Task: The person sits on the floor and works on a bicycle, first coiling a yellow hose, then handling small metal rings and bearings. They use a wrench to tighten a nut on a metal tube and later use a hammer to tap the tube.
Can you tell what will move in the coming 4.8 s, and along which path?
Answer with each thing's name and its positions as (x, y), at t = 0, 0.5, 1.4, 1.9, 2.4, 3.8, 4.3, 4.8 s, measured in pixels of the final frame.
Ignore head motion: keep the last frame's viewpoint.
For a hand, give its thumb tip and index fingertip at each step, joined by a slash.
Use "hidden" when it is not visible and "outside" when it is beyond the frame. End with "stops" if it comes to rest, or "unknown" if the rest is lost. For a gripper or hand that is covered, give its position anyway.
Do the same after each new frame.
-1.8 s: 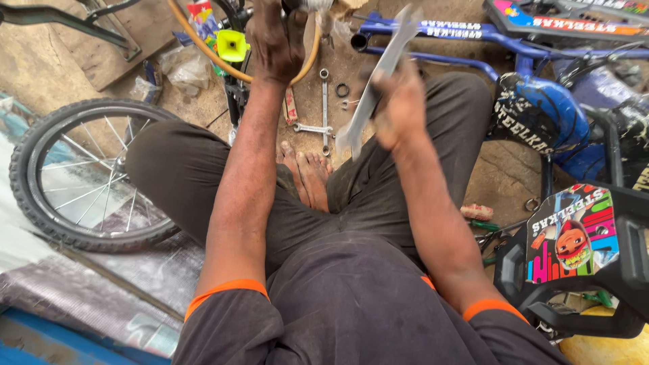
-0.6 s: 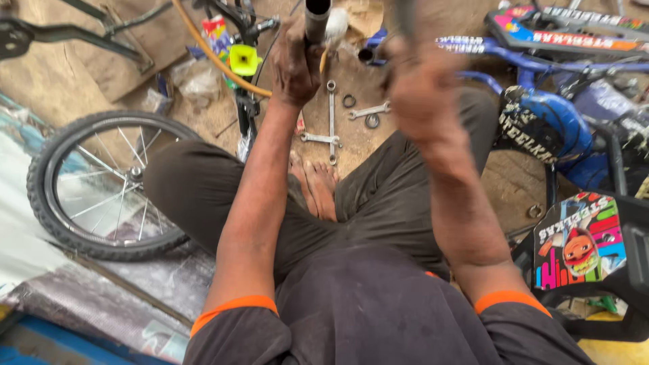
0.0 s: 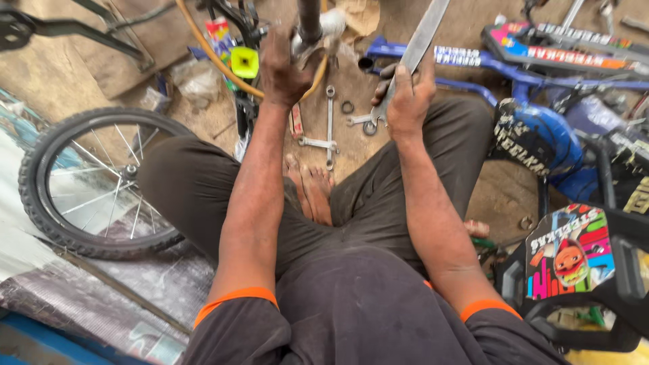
large flat steel wrench: (414, 53) (421, 52) (397, 60) (392, 54) (393, 54) (249, 205) (257, 216) (346, 125)
silver bicycle fork with wrapped legs: (316, 35) (309, 46) (292, 70) (296, 50) (317, 62) (272, 132) (258, 154) (272, 144)
dark metal headset ring: hidden hidden hidden hidden hidden (261, 93) (251, 120) (268, 115)
right hand: (399, 72)/(417, 43) (393, 70)/(413, 53) (377, 77)/(386, 53) (369, 81)/(374, 64) (370, 80)/(373, 69) (264, 238)/(269, 205) (285, 223)/(257, 188) (368, 134)/(355, 112)

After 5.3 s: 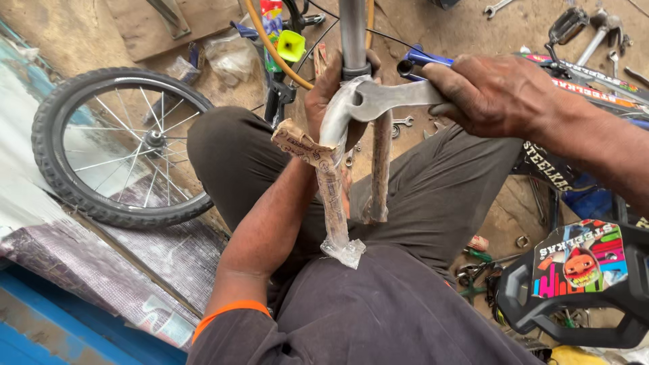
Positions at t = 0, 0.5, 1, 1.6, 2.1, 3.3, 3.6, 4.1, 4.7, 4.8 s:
large flat steel wrench: (426, 94) (427, 98) (420, 104) (379, 56) (382, 78) (446, 94) stops
silver bicycle fork with wrapped legs: (347, 101) (352, 98) (346, 103) (346, 94) (354, 86) (362, 90) (374, 97) (374, 101) (391, 113) (392, 113)
dark metal headset ring: (356, 72) (355, 72) (350, 73) (343, 64) (352, 56) (363, 62) (379, 68) (380, 71) hidden hidden
left hand: (335, 72)/(360, 55) (334, 72)/(357, 58) (314, 64)/(360, 57) (306, 53)/(356, 50) (323, 60)/(357, 52) (331, 52)/(371, 51) (345, 52)/(391, 52) (349, 62)/(392, 54) (396, 113)/(421, 88) (399, 113)/(421, 87)
right hand: (438, 118)/(427, 86) (442, 124)/(427, 93) (440, 109)/(437, 78) (364, 74)/(377, 75) (347, 91)/(363, 93) (425, 52)/(413, 20) (397, 75)/(376, 14) (396, 80)/(373, 21) (431, 29)/outside (451, 37)/(457, 8)

